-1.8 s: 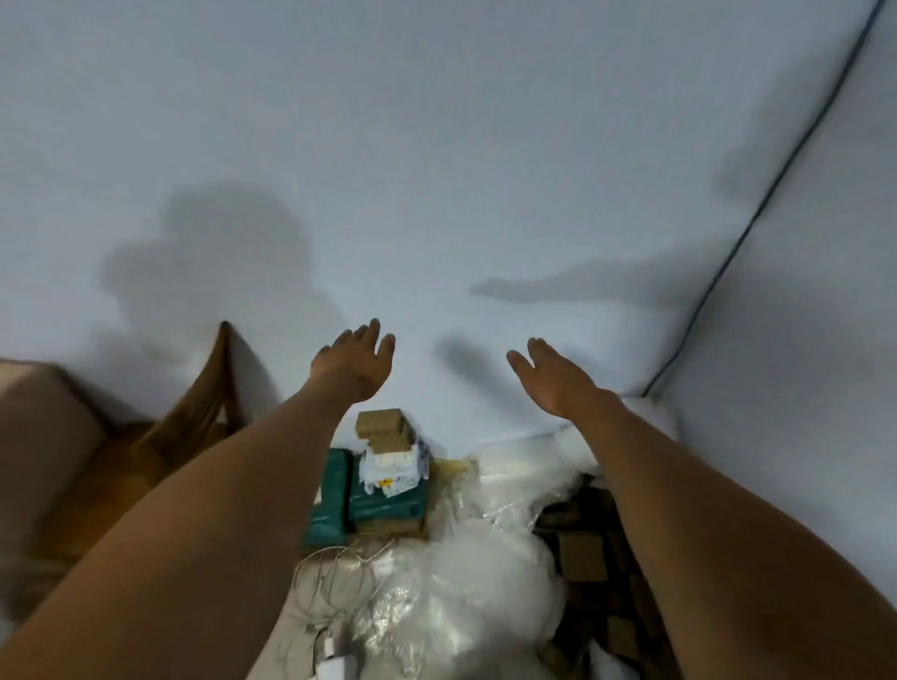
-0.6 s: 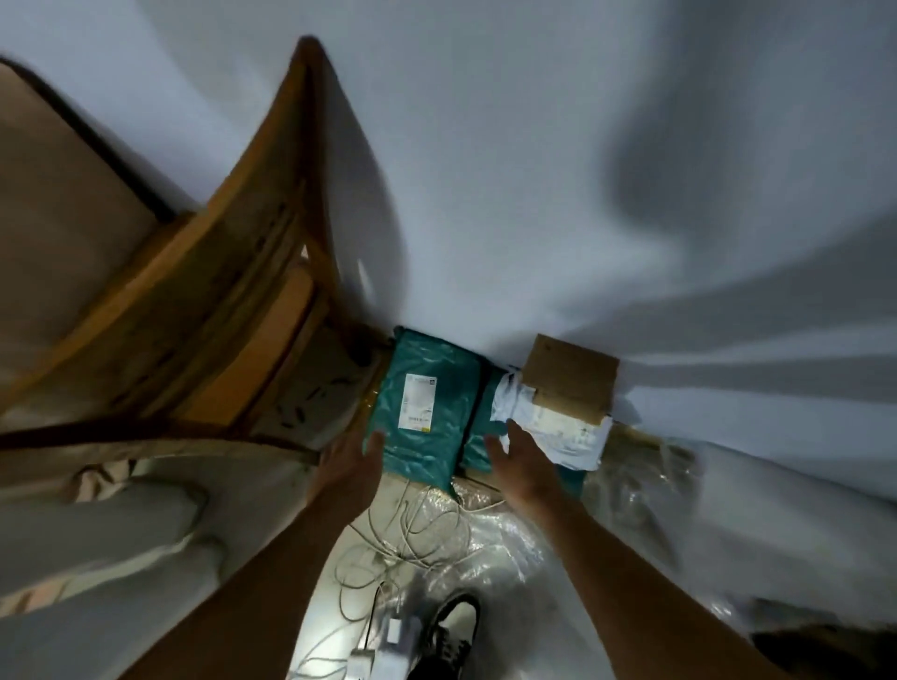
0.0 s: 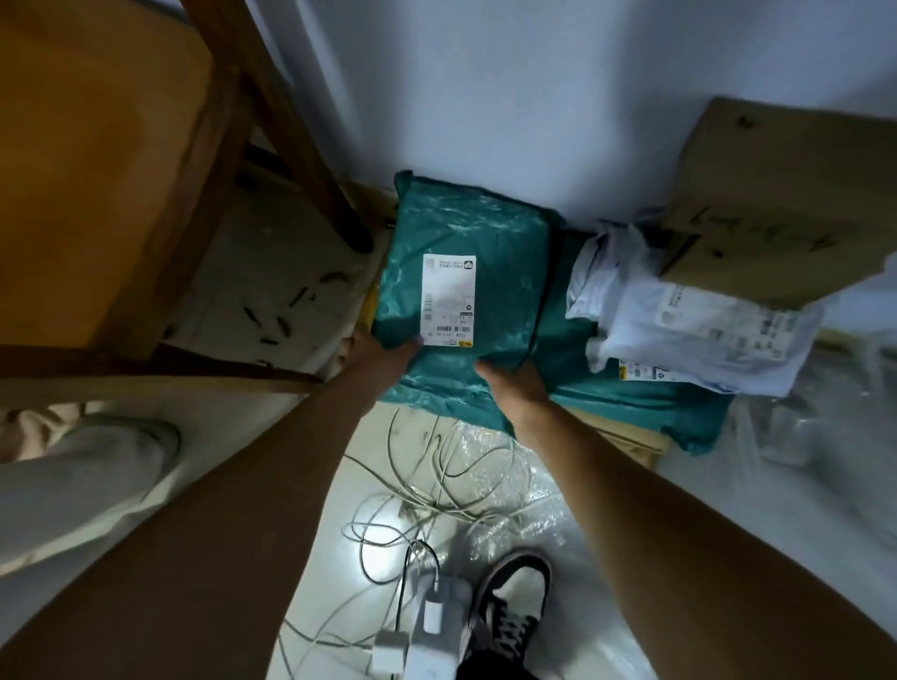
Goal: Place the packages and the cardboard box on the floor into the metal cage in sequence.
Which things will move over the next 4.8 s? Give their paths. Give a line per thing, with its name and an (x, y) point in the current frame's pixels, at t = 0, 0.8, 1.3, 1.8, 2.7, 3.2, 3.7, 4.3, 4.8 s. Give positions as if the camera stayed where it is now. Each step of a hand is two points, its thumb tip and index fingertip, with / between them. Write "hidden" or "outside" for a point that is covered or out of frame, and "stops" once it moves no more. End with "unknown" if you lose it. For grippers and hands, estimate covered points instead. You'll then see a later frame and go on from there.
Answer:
green plastic mailer with white label: (462, 297) (483, 243) hidden hidden hidden hidden outside hidden hidden
left hand: (422, 338)/(376, 324) (318, 387)/(232, 388) unknown
right hand: (474, 364)/(501, 361) (693, 412)/(710, 328) unknown

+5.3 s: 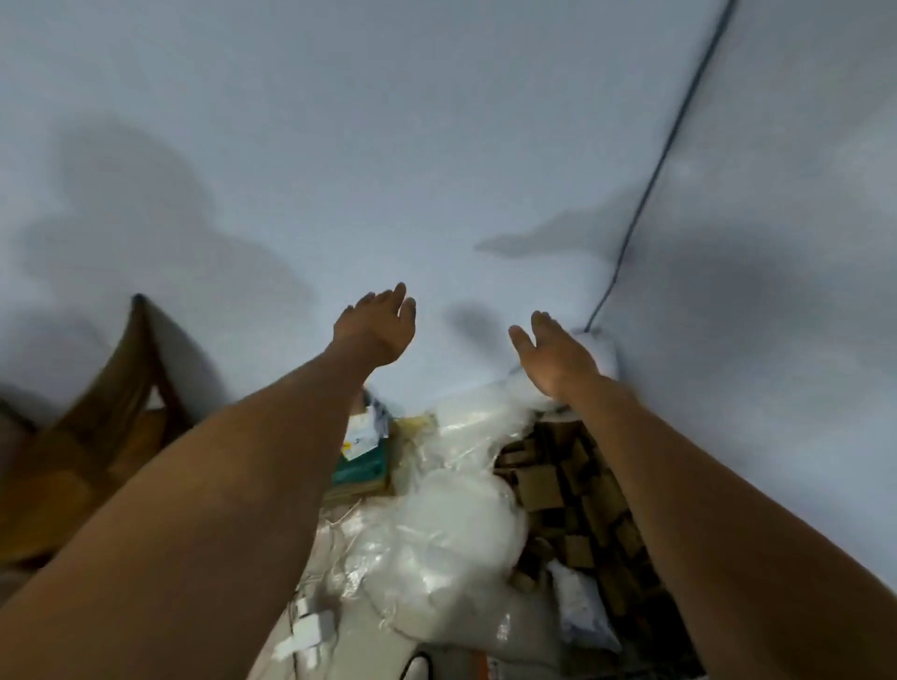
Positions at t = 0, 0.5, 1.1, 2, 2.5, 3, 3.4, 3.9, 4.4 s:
small brown cardboard box: (359, 402) (359, 402) (359, 402) (343, 410) (342, 413) (354, 342) (488, 329) (855, 670) outside
left hand: (408, 300)/(399, 285) (176, 337)/(171, 332) (257, 401)/(261, 411) (321, 389)/(318, 402) (319, 387)/(318, 397) (308, 300)/(308, 316) (442, 279)/(436, 296) outside outside
right hand: (512, 329)/(535, 313) (287, 326)/(314, 311) (331, 384)/(346, 389) (334, 381)/(344, 394) (332, 371)/(341, 389) (325, 288)/(334, 313) (463, 271)/(472, 309) outside outside

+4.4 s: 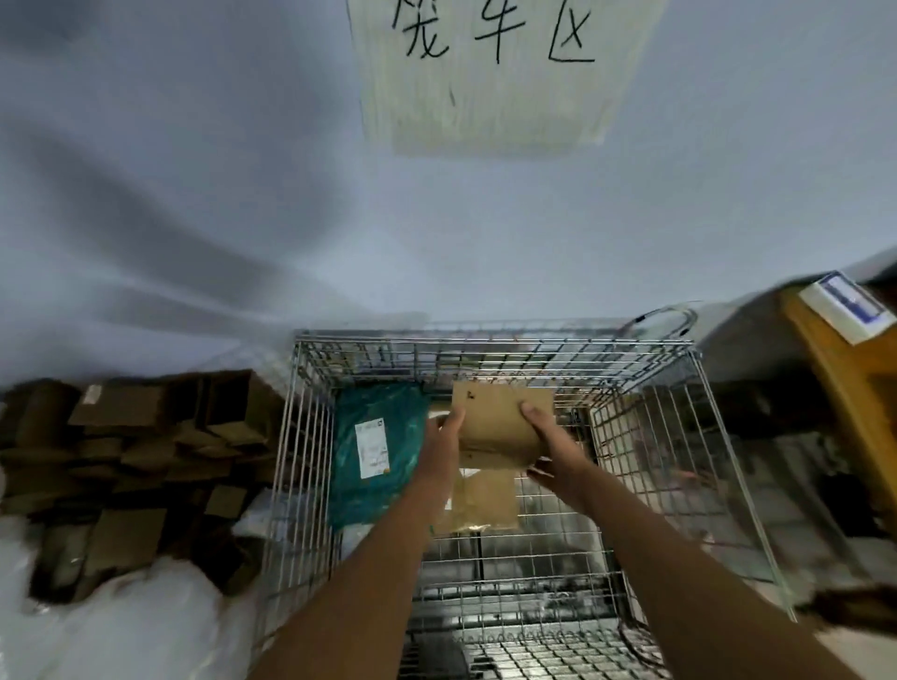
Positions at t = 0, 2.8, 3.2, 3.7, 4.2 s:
small brown cardboard box: (500, 423) (373, 581) hidden hidden hidden
left hand: (462, 407)/(464, 419) (376, 605)/(375, 611) (388, 434)/(375, 418) (266, 109)/(248, 82) unknown
right hand: (520, 410)/(521, 426) (406, 620)/(416, 604) (428, 431)/(453, 429) (374, 117)/(424, 98) unknown

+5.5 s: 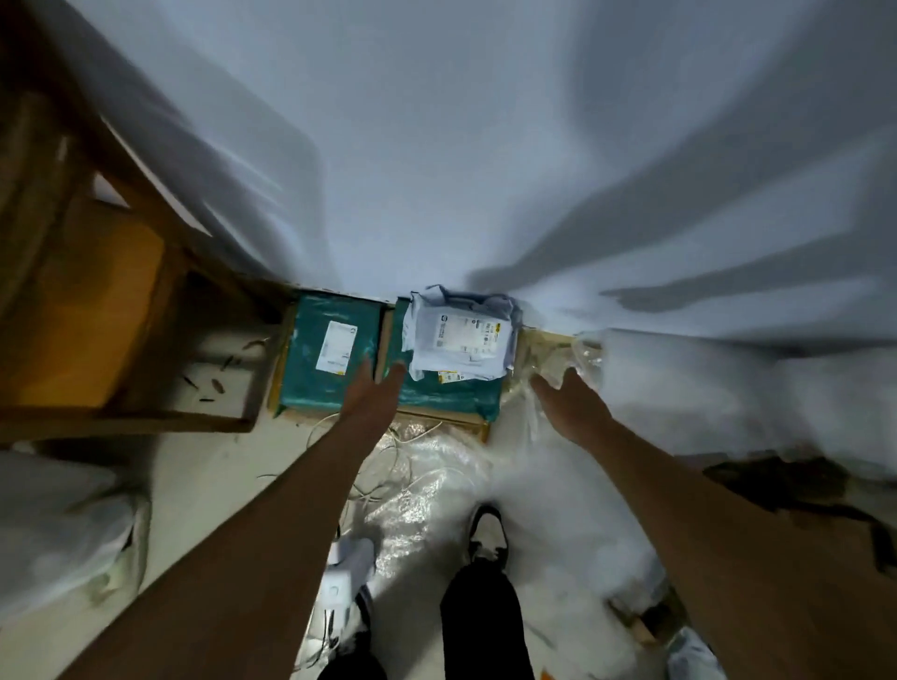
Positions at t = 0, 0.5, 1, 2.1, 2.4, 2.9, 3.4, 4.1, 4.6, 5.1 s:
crumpled white plastic mailer: (461, 335) (463, 334) (487, 337) hidden hidden hidden outside outside outside outside
left hand: (405, 361)/(372, 354) (449, 346)/(425, 341) (453, 346)/(450, 346) unknown
right hand: (533, 372)/(570, 372) (472, 340)/(494, 335) (502, 341)/(508, 342) unknown

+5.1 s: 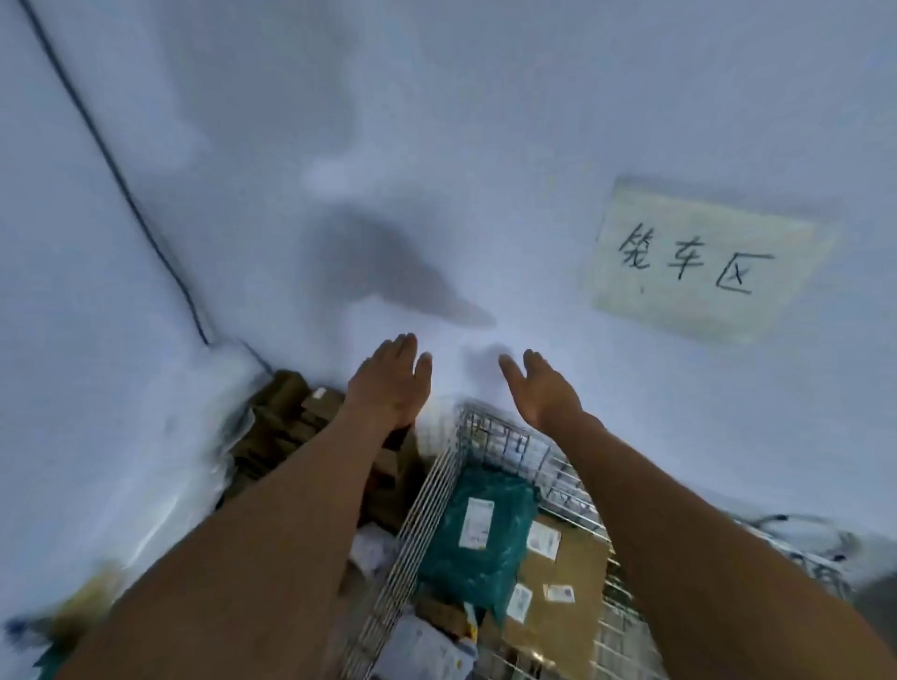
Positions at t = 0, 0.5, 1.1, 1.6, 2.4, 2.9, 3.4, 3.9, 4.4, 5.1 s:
white mailer with yellow-red sticker: outside outside outside outside outside outside outside outside (112, 371) (529, 554)
left hand: (424, 355)/(410, 332) outside outside outside outside outside outside outside outside/(11, 408) (462, 535)/(465, 536)
right hand: (504, 356)/(529, 350) outside outside outside outside/(17, 627) outside/(8, 648) outside outside (170, 373)/(217, 361) (567, 583)/(584, 581)

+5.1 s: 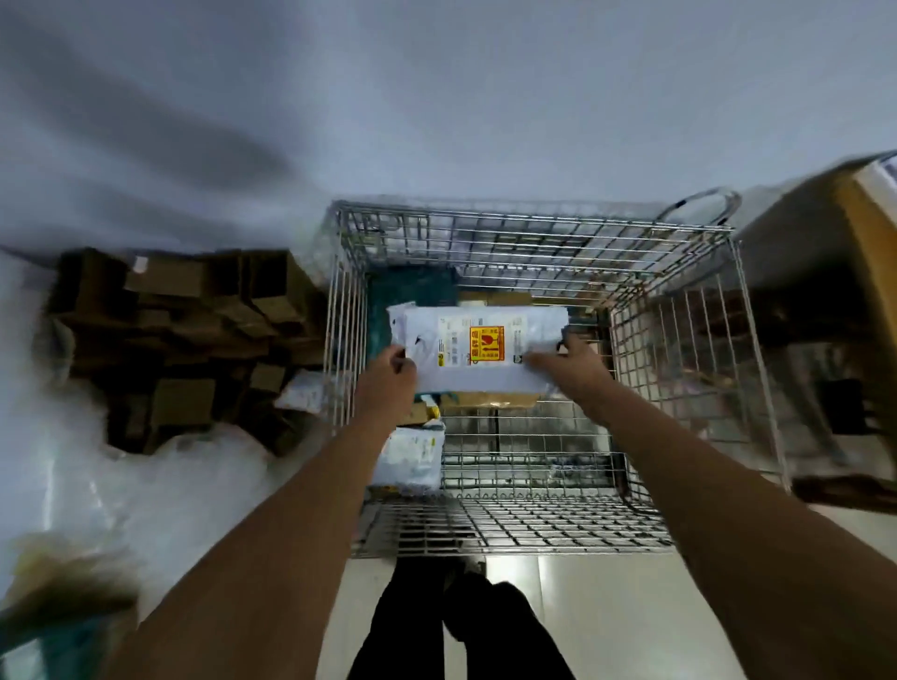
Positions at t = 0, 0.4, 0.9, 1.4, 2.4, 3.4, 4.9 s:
white mailer with yellow-red sticker: (479, 348) (446, 436) (414, 466) (416, 465) hidden hidden hidden
green mailer with handwritten label: (56, 656) (56, 656) (56, 656) (56, 656) (56, 656) (56, 656) outside
left hand: (404, 359)/(407, 358) (394, 440)/(392, 442) (408, 471)/(401, 456) (417, 475)/(404, 458) outside outside outside
right hand: (525, 359)/(539, 349) (480, 444)/(490, 434) (437, 469)/(451, 463) (460, 472)/(470, 477) outside outside (40, 654)/(52, 632)

